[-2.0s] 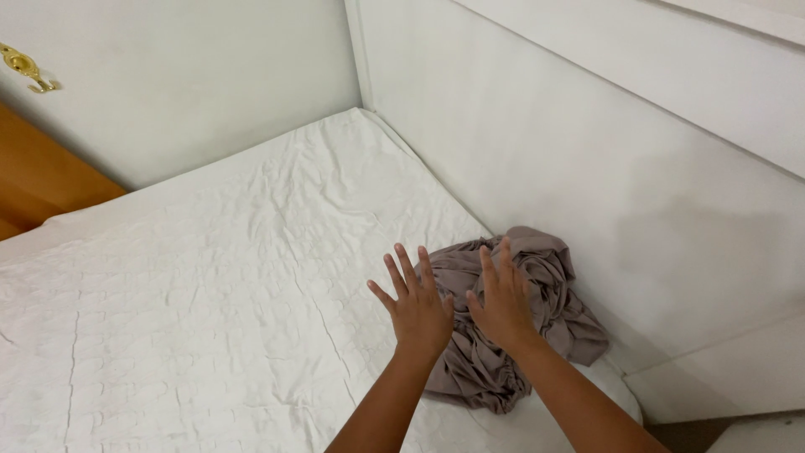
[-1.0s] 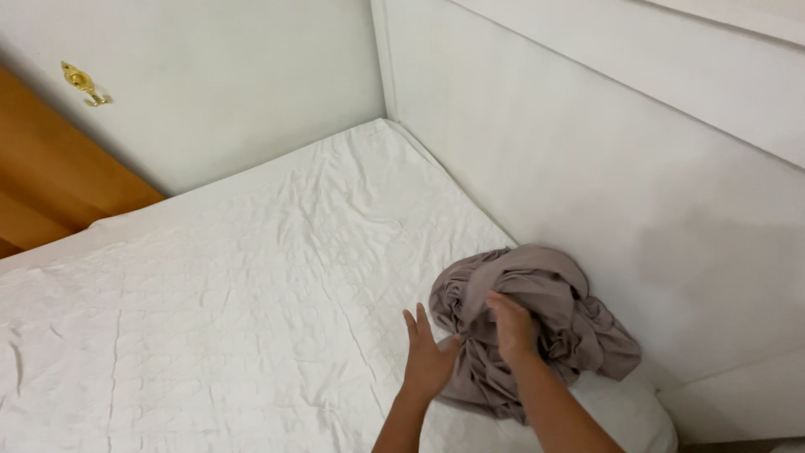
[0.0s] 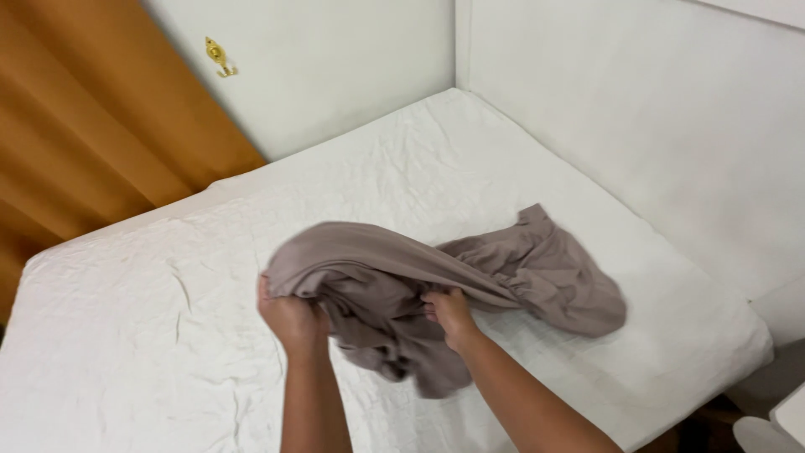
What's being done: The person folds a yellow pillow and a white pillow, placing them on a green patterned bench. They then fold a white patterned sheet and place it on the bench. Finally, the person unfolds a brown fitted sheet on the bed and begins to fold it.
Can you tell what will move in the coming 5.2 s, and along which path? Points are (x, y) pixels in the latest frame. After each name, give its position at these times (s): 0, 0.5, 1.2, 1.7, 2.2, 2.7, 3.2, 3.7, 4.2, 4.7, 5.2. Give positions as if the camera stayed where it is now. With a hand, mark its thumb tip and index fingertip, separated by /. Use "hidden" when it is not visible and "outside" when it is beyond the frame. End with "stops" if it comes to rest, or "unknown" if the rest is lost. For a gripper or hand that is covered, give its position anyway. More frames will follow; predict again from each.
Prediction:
brown fitted sheet: (428, 289) (366, 336) (385, 348) (385, 348) (385, 348) (385, 348) (386, 343) (389, 336) (400, 332) (414, 311) (385, 273)
left hand: (286, 266)/(286, 257) (222, 336)/(239, 302) (374, 305)/(372, 260) (411, 324)/(392, 264) (453, 350)/(440, 304) (473, 370)/(470, 353) (475, 334)/(467, 329) (458, 294)/(458, 282) (429, 288)/(406, 254) (404, 228)/(415, 230) (306, 190)/(306, 173)
right hand: (427, 292)/(433, 286) (421, 305)/(411, 311) (387, 309)/(384, 269) (434, 298)/(438, 258) (491, 313)/(490, 276) (507, 327)/(499, 288) (502, 328)/(498, 298) (455, 302)/(468, 270) (427, 247)/(425, 250) (443, 255)/(457, 213) (504, 226)/(501, 228)

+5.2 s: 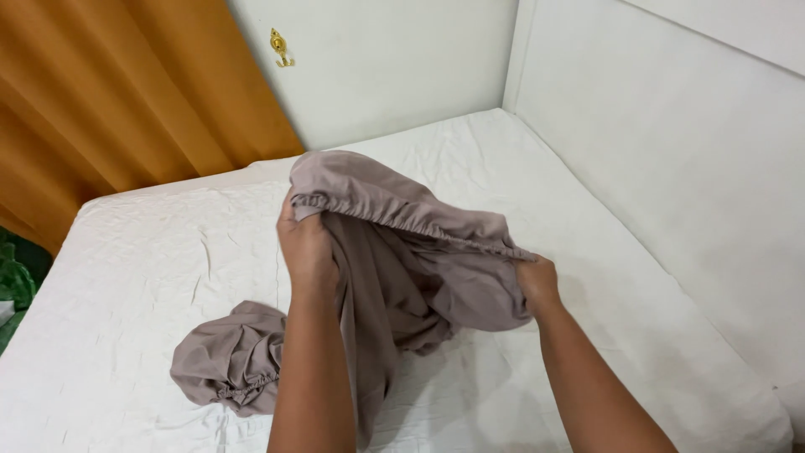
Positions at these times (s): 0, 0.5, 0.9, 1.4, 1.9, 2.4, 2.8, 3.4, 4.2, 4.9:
brown fitted sheet: (377, 283) (399, 279) (420, 316) (441, 324) (440, 314) (430, 304) (435, 322) (435, 321) (405, 315) (402, 293)
left hand: (317, 190)/(320, 175) (353, 205)/(344, 186) (417, 253)/(405, 237) (448, 290)/(444, 289) (437, 254)/(439, 281) (391, 243)/(406, 257) (441, 278)/(425, 248) (433, 325)/(431, 320) (380, 247)/(393, 241) (376, 225)/(372, 207)
right hand: (512, 258)/(510, 259) (527, 192)/(498, 174) (495, 207)/(482, 177) (528, 190)/(505, 168) (523, 194)/(504, 183) (518, 199)/(494, 195) (506, 201)/(481, 201) (526, 192)/(486, 186) (468, 240)/(470, 245) (470, 239)/(461, 239)

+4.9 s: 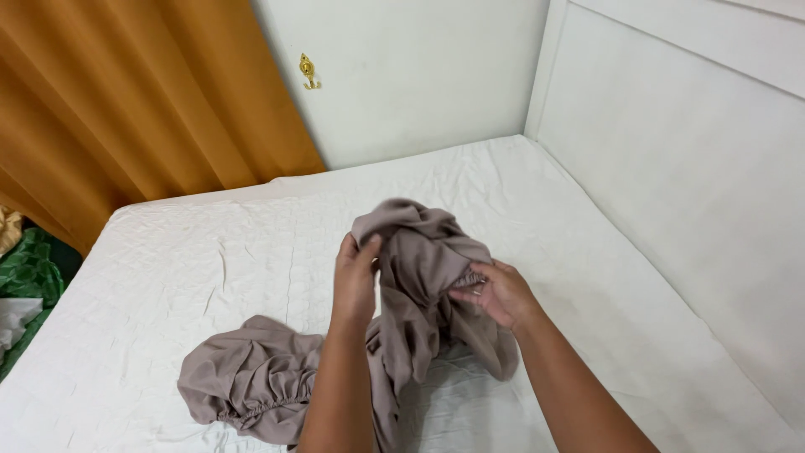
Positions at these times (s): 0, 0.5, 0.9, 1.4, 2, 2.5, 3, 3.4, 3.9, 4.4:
brown fitted sheet: (402, 315) (419, 339) (386, 326) (372, 313) (356, 355) (369, 333) (374, 318) (359, 304) (351, 328) (372, 312)
left hand: (380, 246)/(377, 227) (432, 347)/(409, 322) (338, 289)/(335, 280) (332, 271)/(336, 263) (426, 288)/(424, 265) (434, 329)/(398, 340) (306, 308)/(305, 302) (308, 251)/(293, 230) (398, 311)/(378, 307) (343, 315)/(341, 313)
right hand: (474, 263)/(465, 262) (514, 209)/(488, 211) (527, 207)/(507, 202) (504, 214)/(491, 214) (420, 280)/(415, 271) (442, 240)/(424, 236) (487, 228)/(470, 219) (463, 236)/(444, 231) (452, 246)/(429, 243) (490, 228)/(469, 216)

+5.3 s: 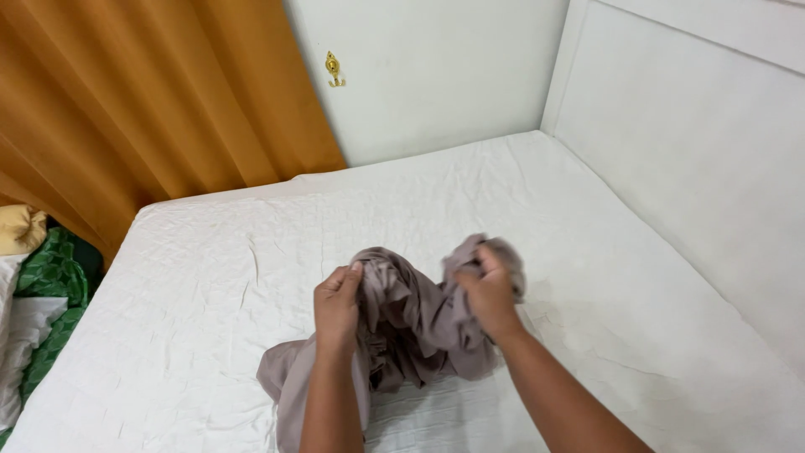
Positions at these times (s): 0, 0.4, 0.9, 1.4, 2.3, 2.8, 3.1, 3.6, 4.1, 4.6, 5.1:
brown fitted sheet: (396, 333) (381, 353) (371, 358) (367, 358) (380, 320) (388, 347) (383, 364) (385, 356) (387, 360) (387, 348) (382, 324)
left hand: (357, 265)/(365, 283) (395, 274)/(397, 290) (386, 287)/(390, 296) (367, 280)/(370, 304) (383, 330)/(374, 324) (341, 284)/(352, 289) (375, 299)/(383, 293) (384, 277)/(387, 280) (365, 275)/(345, 252) (391, 334)/(390, 315) (316, 282)/(303, 274)
right hand: (456, 270)/(460, 250) (390, 305)/(396, 289) (395, 285)/(412, 291) (412, 307)/(415, 309) (444, 230)/(437, 229) (411, 277)/(414, 264) (378, 317)/(400, 279) (392, 297)/(412, 272) (420, 313)/(417, 309) (453, 247)/(445, 250) (482, 224)/(479, 224)

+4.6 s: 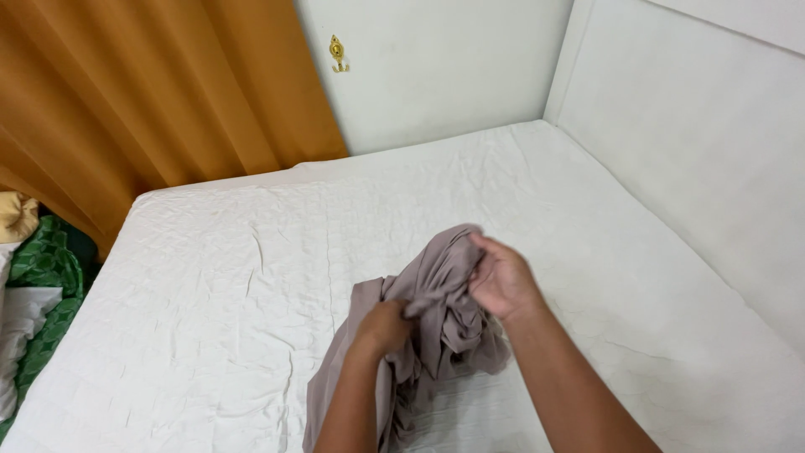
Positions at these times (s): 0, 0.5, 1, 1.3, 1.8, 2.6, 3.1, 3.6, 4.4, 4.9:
brown fitted sheet: (409, 333) (407, 310) (400, 343) (402, 338) (404, 339) (425, 284) (422, 309) (423, 333) (401, 333) (412, 340)
left hand: (410, 321)/(408, 302) (339, 270)/(326, 262) (343, 273)/(354, 272) (324, 274)/(303, 269) (439, 258)/(414, 247) (310, 225)/(318, 234) (330, 244)/(341, 263) (450, 251)/(450, 248) (344, 241)/(337, 237) (415, 252)/(410, 260)
right hand: (474, 234)/(466, 236) (506, 210)/(502, 210) (445, 282)/(445, 277) (479, 242)/(475, 225) (463, 261)/(459, 214) (535, 226)/(578, 168) (555, 210)/(559, 196) (511, 241)/(514, 240) (487, 256)/(488, 267) (481, 254)/(477, 253)

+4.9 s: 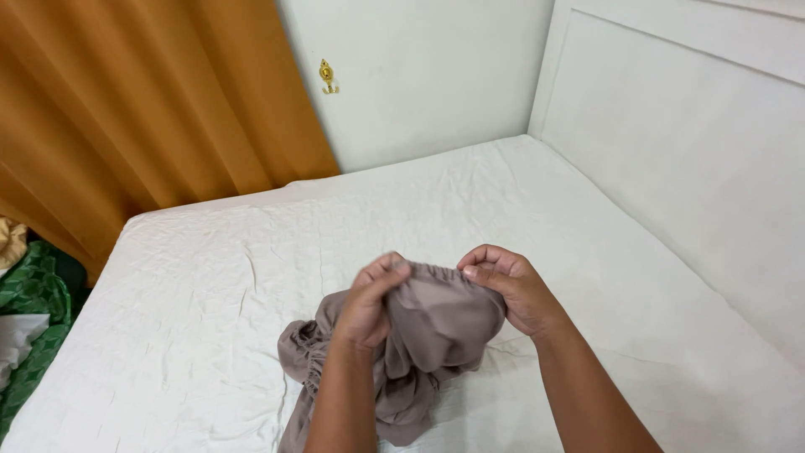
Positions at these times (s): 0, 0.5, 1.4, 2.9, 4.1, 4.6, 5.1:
brown fitted sheet: (402, 352) (377, 338) (377, 338) (405, 351) (391, 320) (396, 350) (403, 364)
left hand: (406, 266)/(401, 274) (218, 261)/(242, 271) (305, 232)/(312, 227) (394, 265)/(406, 259) (233, 235)/(227, 238) (377, 268)/(374, 243) (395, 321)/(395, 318)
right hand: (468, 268)/(465, 267) (489, 308)/(491, 306) (438, 346)/(433, 337) (439, 300)/(445, 296) (542, 251)/(536, 242) (450, 290)/(442, 297) (453, 299)/(458, 309)

